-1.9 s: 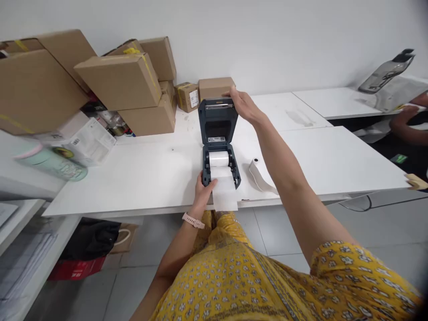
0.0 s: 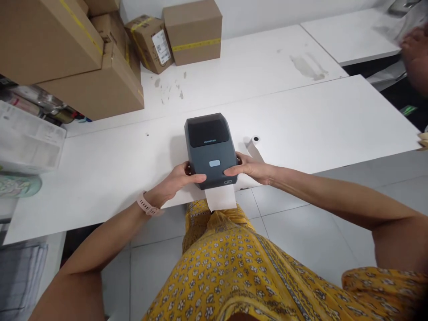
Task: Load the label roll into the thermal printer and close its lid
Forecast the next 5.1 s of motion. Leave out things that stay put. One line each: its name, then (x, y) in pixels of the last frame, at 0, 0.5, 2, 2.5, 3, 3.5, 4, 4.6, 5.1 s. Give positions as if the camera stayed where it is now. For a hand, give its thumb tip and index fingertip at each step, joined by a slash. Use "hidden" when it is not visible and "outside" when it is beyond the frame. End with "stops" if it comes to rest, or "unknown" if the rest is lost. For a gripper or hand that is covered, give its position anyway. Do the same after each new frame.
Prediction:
dark gray thermal printer lid: (211, 150) (211, 156) (211, 153) (211, 150) (197, 93) (198, 84) stops
large white label roll: (208, 147) (208, 147) (208, 147) (208, 147) (208, 147) (207, 146) (207, 146) (264, 134) (239, 130)
left hand: (207, 176)/(206, 164) (214, 200)/(212, 197) (192, 182)/(189, 165) (181, 178)/(181, 163) (196, 147)/(182, 130) (197, 155)/(188, 137) (196, 156)/(183, 137) stops
right hand: (223, 173)/(220, 156) (224, 178)/(220, 158) (232, 181)/(231, 159) (243, 177)/(236, 147) (211, 63)/(219, 11) (199, 151)/(193, 133) (207, 158)/(194, 135) (259, 146)/(244, 110) (239, 137)/(236, 118)

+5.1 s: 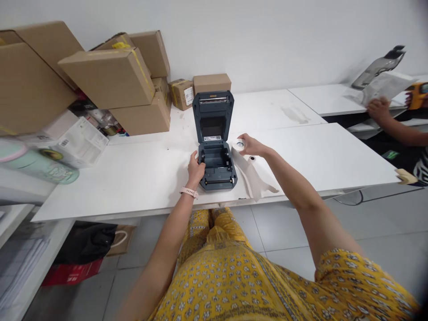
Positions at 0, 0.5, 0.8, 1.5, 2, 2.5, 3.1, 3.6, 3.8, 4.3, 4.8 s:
small white label roll: (251, 161) (251, 161) (251, 160) (216, 165) stops
right hand: (240, 154)/(238, 141) (258, 155)/(254, 146) (250, 165)/(247, 160) (214, 166)/(212, 162) (214, 166)/(214, 168) (213, 172)/(210, 169) (209, 183)/(209, 173) (209, 186)/(208, 176) (209, 186)/(208, 176) (209, 186)/(208, 177) (211, 190)/(209, 179)

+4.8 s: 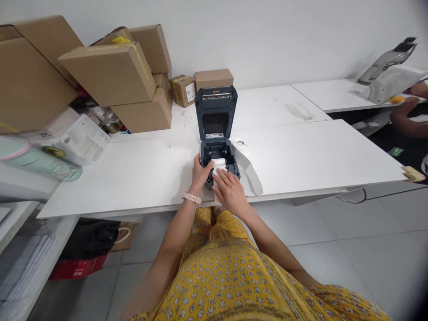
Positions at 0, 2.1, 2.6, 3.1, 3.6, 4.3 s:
dark gray thermal printer lid: (216, 112) (216, 112) (216, 112) (216, 112) (219, 155) (214, 116)
left hand: (214, 163)/(202, 154) (225, 188)/(228, 203) (229, 188)/(229, 204) (201, 187)/(206, 200) (204, 173)/(201, 161) (211, 161)/(202, 149)
right hand: (214, 187)/(212, 177) (238, 174)/(224, 171) (229, 170)/(220, 166) (219, 171)/(219, 168) (239, 174)/(239, 157) (216, 103)/(225, 76)

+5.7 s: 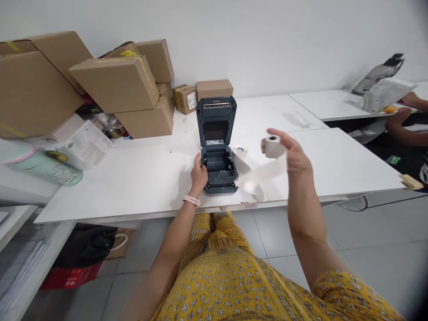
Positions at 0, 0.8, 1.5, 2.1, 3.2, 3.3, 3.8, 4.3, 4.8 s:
large white label roll: (241, 154) (241, 154) (241, 154) (241, 154) (222, 147) (216, 156) (217, 163) stops
small white label roll: (273, 146) (279, 159) (260, 164) (253, 162) hidden hidden hidden (252, 164) (252, 164)
right hand: (276, 148)/(265, 132) (282, 153)/(276, 145) (262, 168)/(257, 156) (255, 169)/(252, 156) (216, 159)/(215, 145) (213, 166)/(211, 151) (208, 171)/(207, 158) (215, 194)/(211, 180) (215, 199)/(211, 187)

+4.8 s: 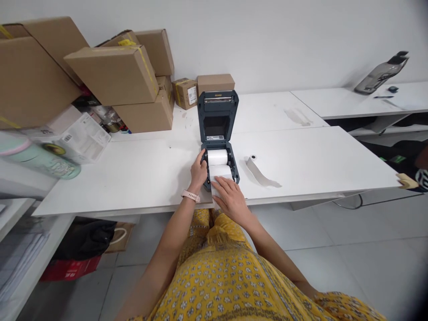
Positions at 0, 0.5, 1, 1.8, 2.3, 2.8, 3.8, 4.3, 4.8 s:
dark gray thermal printer lid: (217, 115) (217, 115) (217, 115) (217, 115) (217, 120) (219, 156) (218, 160) (219, 159) (220, 156)
left hand: (206, 159)/(205, 149) (206, 159)/(205, 149) (206, 158)/(206, 149) (214, 175)/(202, 162) (215, 180)/(204, 168) (217, 188)/(205, 170) (232, 165)/(232, 143) (235, 170)/(239, 158) (230, 163)/(235, 149)
right hand: (214, 195)/(211, 182) (209, 185)/(212, 172) (215, 189)/(214, 177) (234, 151)/(231, 139) (239, 82)/(222, 94) (238, 174)/(224, 162) (217, 162)/(214, 163) unknown

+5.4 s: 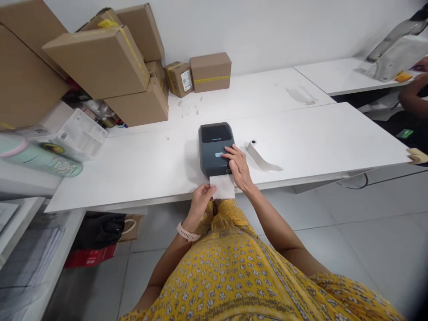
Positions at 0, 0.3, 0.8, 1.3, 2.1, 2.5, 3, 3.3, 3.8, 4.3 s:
dark gray thermal printer lid: (217, 149) (217, 149) (217, 149) (217, 149) (217, 148) (218, 139) (210, 104) (211, 99) stops
large white label roll: (215, 146) (215, 146) (215, 146) (215, 146) (215, 146) (215, 146) (215, 146) (215, 146) (215, 146) (222, 134)
left hand: (217, 186)/(215, 189) (227, 191)/(228, 189) (226, 192)/(226, 192) (218, 186)/(218, 187) (200, 167)/(198, 155) (194, 156)/(192, 142) (205, 148)/(194, 134) (206, 153)/(198, 137) (203, 153)/(196, 137) (203, 153)/(195, 138)
right hand: (231, 161)/(221, 156) (232, 159)/(220, 155) (224, 159)/(217, 156) (215, 164)/(217, 158) (238, 162)/(233, 149) (242, 150)/(235, 133) (216, 86)/(226, 58) (214, 81)/(223, 54) (210, 150)/(206, 138) (224, 147)/(210, 126)

